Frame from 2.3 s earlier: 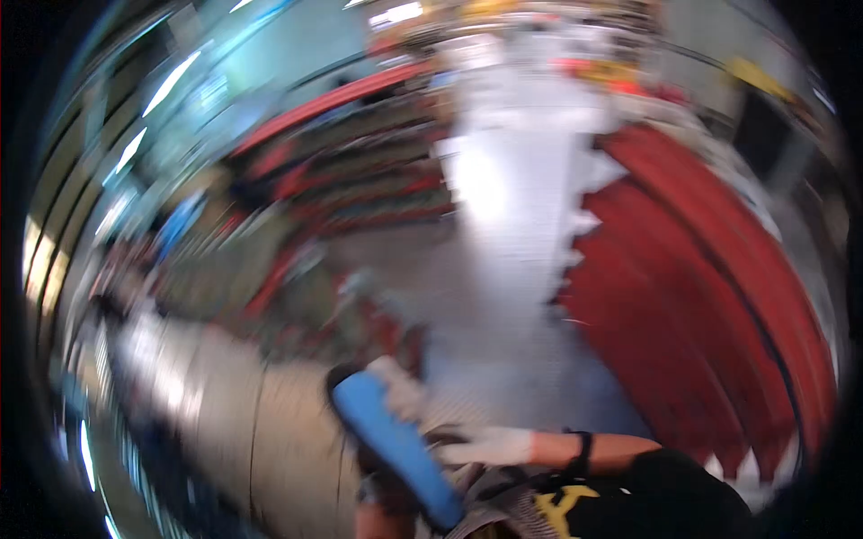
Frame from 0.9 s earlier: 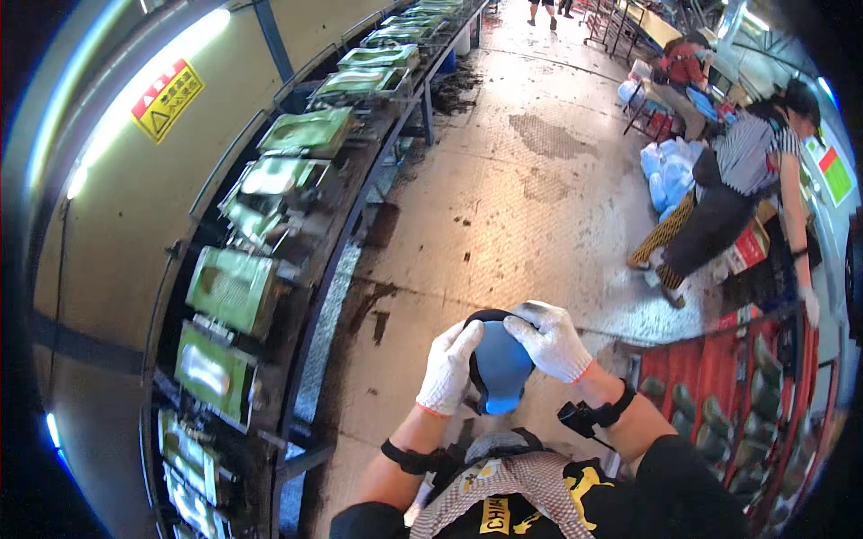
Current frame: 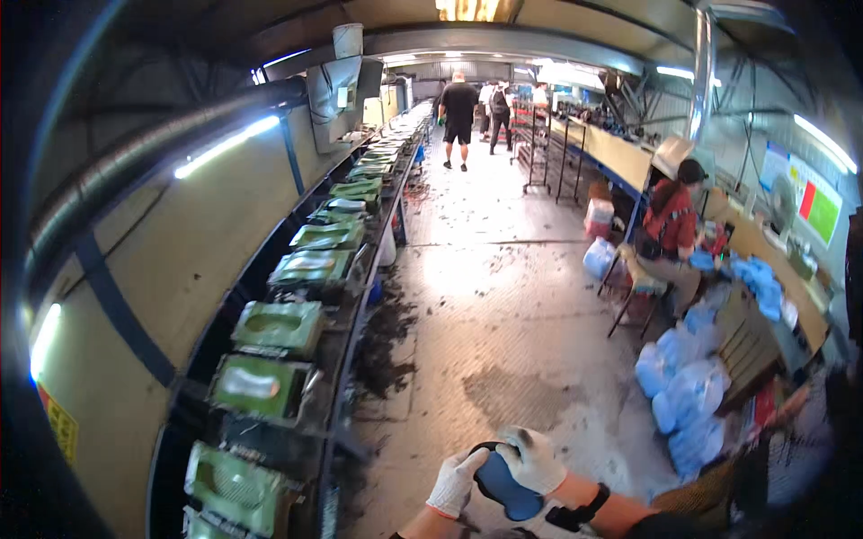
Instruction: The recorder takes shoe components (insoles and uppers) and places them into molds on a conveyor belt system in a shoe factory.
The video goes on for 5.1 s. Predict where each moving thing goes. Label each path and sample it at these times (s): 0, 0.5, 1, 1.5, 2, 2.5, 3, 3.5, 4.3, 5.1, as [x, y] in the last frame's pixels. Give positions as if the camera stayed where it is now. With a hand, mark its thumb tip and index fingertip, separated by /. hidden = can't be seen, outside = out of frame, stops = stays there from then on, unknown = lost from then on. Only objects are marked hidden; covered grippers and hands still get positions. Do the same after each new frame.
blue insole with black rim: [504, 482] [463, 261] [460, 188] [472, 156] [474, 141] [474, 133] [482, 129] [475, 125] [465, 118] [449, 111]
left hand: [482, 449]/[494, 446] [434, 237]/[439, 243] [433, 182]/[435, 184] [456, 151]/[457, 155] [461, 136]/[463, 139] [464, 127]/[465, 130] [474, 123]/[473, 125] [468, 123]/[466, 126] [459, 119]/[456, 121] [445, 112]/[444, 113]
right hand: [499, 445]/[502, 431] [486, 276]/[488, 280] [498, 177]/[485, 182] [488, 160]/[487, 162] [486, 143]/[487, 145] [484, 136]/[484, 139] [489, 131]/[488, 135] [481, 125]/[480, 128] [468, 114]/[468, 118] [453, 109]/[451, 112]

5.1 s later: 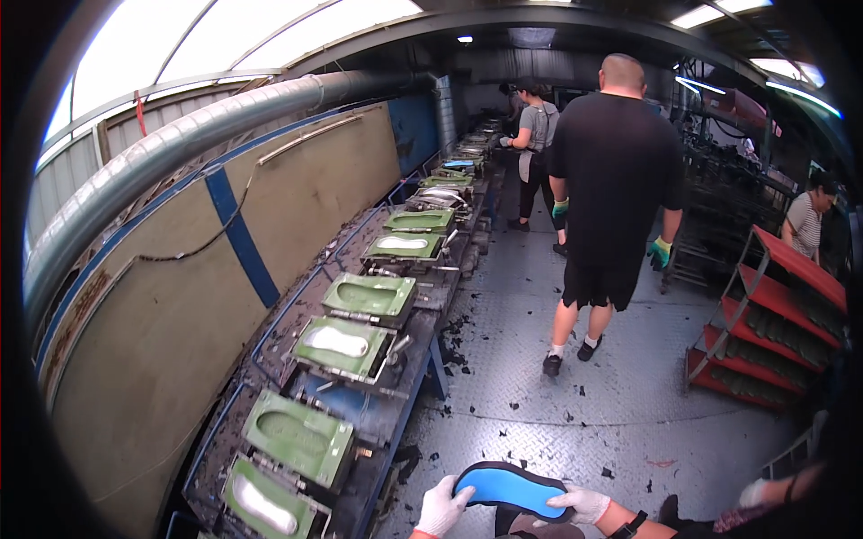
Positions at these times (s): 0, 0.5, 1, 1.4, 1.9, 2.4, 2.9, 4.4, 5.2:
blue insole with black rim: [512, 490] [503, 323] [540, 209] [529, 179] [525, 151] [516, 152] [507, 152] [492, 148] hidden
left hand: [471, 489]/[465, 480] [470, 326]/[468, 330] [502, 233]/[498, 233] [506, 209]/[503, 213] [496, 190]/[494, 196] [493, 177]/[489, 181] [502, 172]/[500, 177] [515, 157]/[512, 163] [485, 125]/[478, 128]
right hand: [550, 503]/[529, 494] [531, 317]/[522, 320] [554, 210]/[553, 212] [543, 176]/[539, 180] [533, 150]/[532, 151] [525, 150]/[523, 152] [516, 148]/[513, 151] [501, 146]/[496, 148] [485, 124]/[481, 126]

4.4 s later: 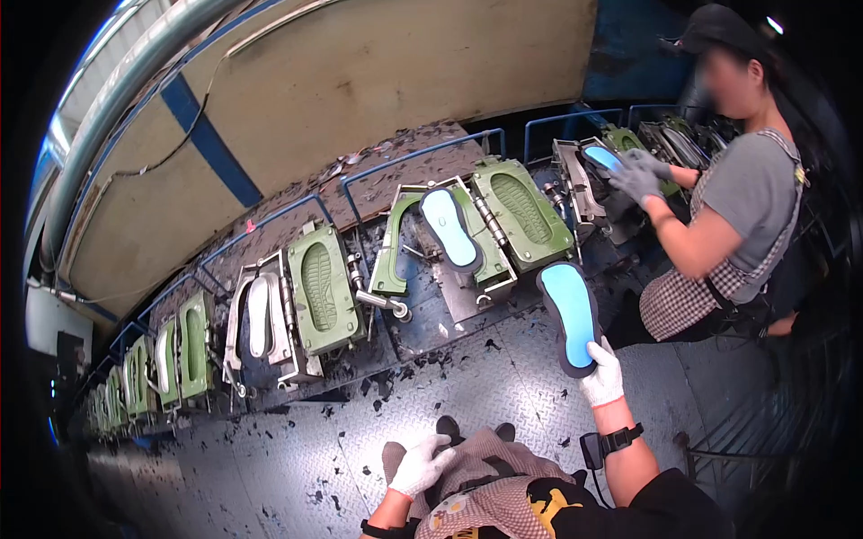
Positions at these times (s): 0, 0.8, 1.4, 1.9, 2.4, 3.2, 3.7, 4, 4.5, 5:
blue insole with oval mark: [449, 229] [449, 229] [432, 183] [407, 131] [361, 105] outside outside outside hidden hidden
green hinged mold frame: [390, 247] [390, 247] [333, 204] [357, 148] outside stops
left hand: [453, 453]/[446, 441] [349, 377]/[333, 351] [283, 198]/[263, 196] [374, 164]/[342, 201] [346, 42]/[313, 5] unknown
right hand: [589, 345]/[586, 323] [559, 283]/[557, 262] [371, 130]/[378, 130] [320, 32]/[333, 47] [312, 4]/outside unknown

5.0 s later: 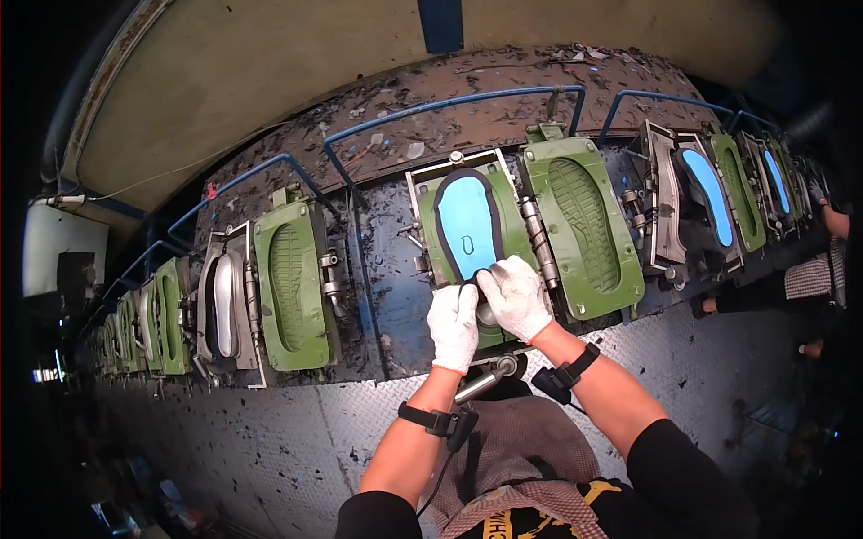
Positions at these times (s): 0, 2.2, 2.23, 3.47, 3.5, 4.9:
blue insole with oval mark: [469, 236] [451, 242] stops
silver hinged mold frame: [665, 199] [665, 199] [665, 199] [665, 199] [665, 199] [710, 216]
metal mold clamp lever: [483, 383] [533, 418] [536, 418] [543, 429] [543, 429] hidden
left hand: [471, 292]/[471, 291] [495, 357]/[506, 292] [453, 319]/[456, 268] [486, 209]/[460, 175] [484, 204]/[459, 172] [750, 292]/[696, 268]
right hand: [481, 280]/[489, 282] [541, 418]/[547, 412] [545, 416]/[550, 410] [661, 344]/[657, 308] [666, 340]/[663, 304] [779, 114]/[766, 102]

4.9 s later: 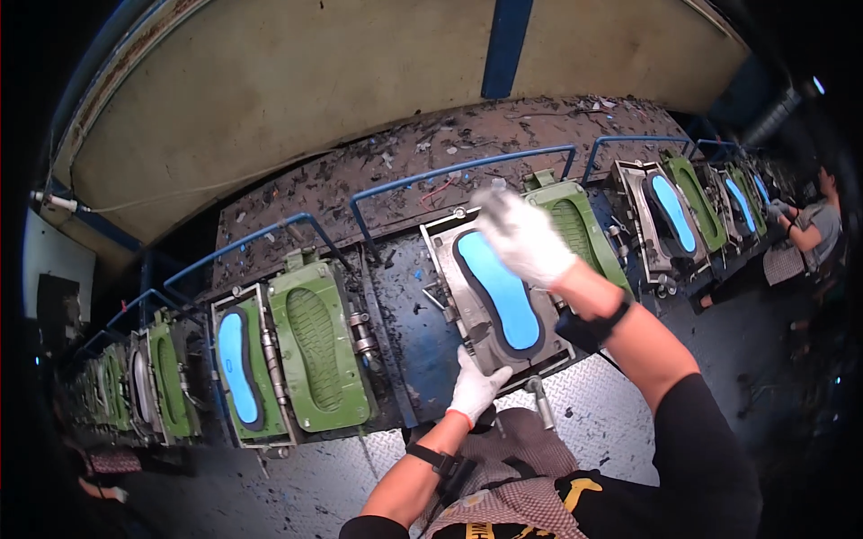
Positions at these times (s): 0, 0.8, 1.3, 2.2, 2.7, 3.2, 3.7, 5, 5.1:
blue insole with black rim: [499, 290] [493, 284] [491, 294] [516, 293] stops
metal mold clamp lever: [542, 404] [542, 404] [542, 404] [555, 404] [566, 400] [566, 400] [566, 400] hidden hidden
left hand: [510, 369]/[463, 347] [505, 352]/[506, 341] [521, 370]/[519, 346] [531, 380]/[548, 338] [411, 344]/[432, 353] [499, 260]/[474, 245] [500, 253]/[482, 232] [702, 266]/[702, 245] [702, 265]/[701, 243]
right hand: [487, 219]/[482, 206] [526, 344]/[524, 335] [458, 263]/[458, 248] [552, 428]/[555, 433] [615, 394]/[607, 389] [641, 364]/[629, 360] [676, 214]/[675, 208] [671, 190]/[669, 171] [663, 187]/[662, 176]

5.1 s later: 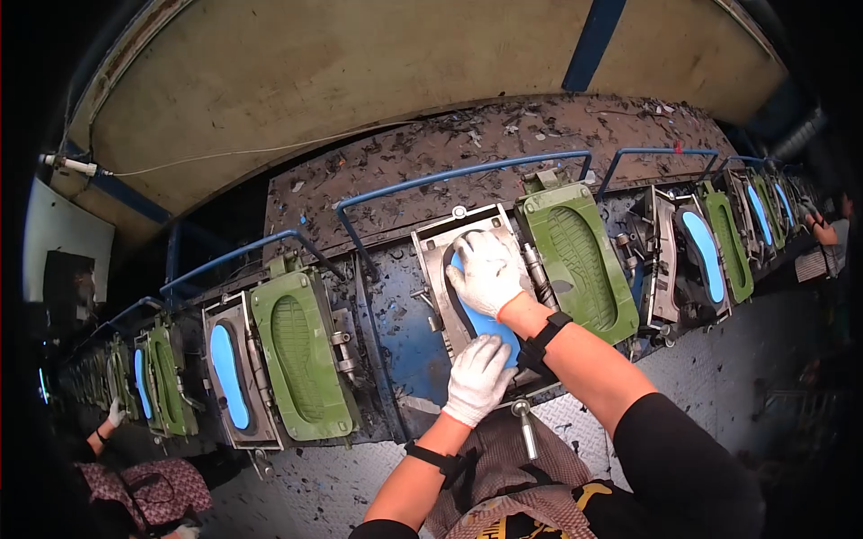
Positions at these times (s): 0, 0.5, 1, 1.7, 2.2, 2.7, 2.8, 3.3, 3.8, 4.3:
blue insole with black rim: [704, 256] [704, 256] [704, 256] [703, 252] [678, 254] [689, 264] [687, 264] [695, 252] [699, 267] [704, 253]
silver hinged mold frame: [663, 261] [663, 261] [663, 261] [663, 261] [645, 256] [676, 270] [682, 269] [690, 260] stops
metal mold clamp lever: [527, 431] [527, 431] [537, 402] [494, 411] hidden hidden hidden hidden hidden hidden
metal mold clamp lever: hidden hidden hidden hidden hidden [741, 332] [741, 332] [741, 332] [741, 332] [730, 346]
left hand: [510, 371]/[507, 347] [513, 381]/[527, 334] [381, 277]/[395, 278] [394, 322]/[372, 317] [654, 314]/[624, 296] [709, 320]/[670, 301] [708, 313]/[680, 287] [714, 306]/[714, 293] [716, 315]/[717, 297] [723, 316]/[724, 284]
right hand: [455, 266]/[461, 250] [546, 400]/[545, 390] [550, 399]/[550, 397] [706, 282]/[709, 278] [680, 232]/[676, 230] [693, 247]/[694, 224] [696, 250]/[691, 229] [724, 295]/[722, 292] [680, 234]/[678, 222] [708, 342]/[707, 350]

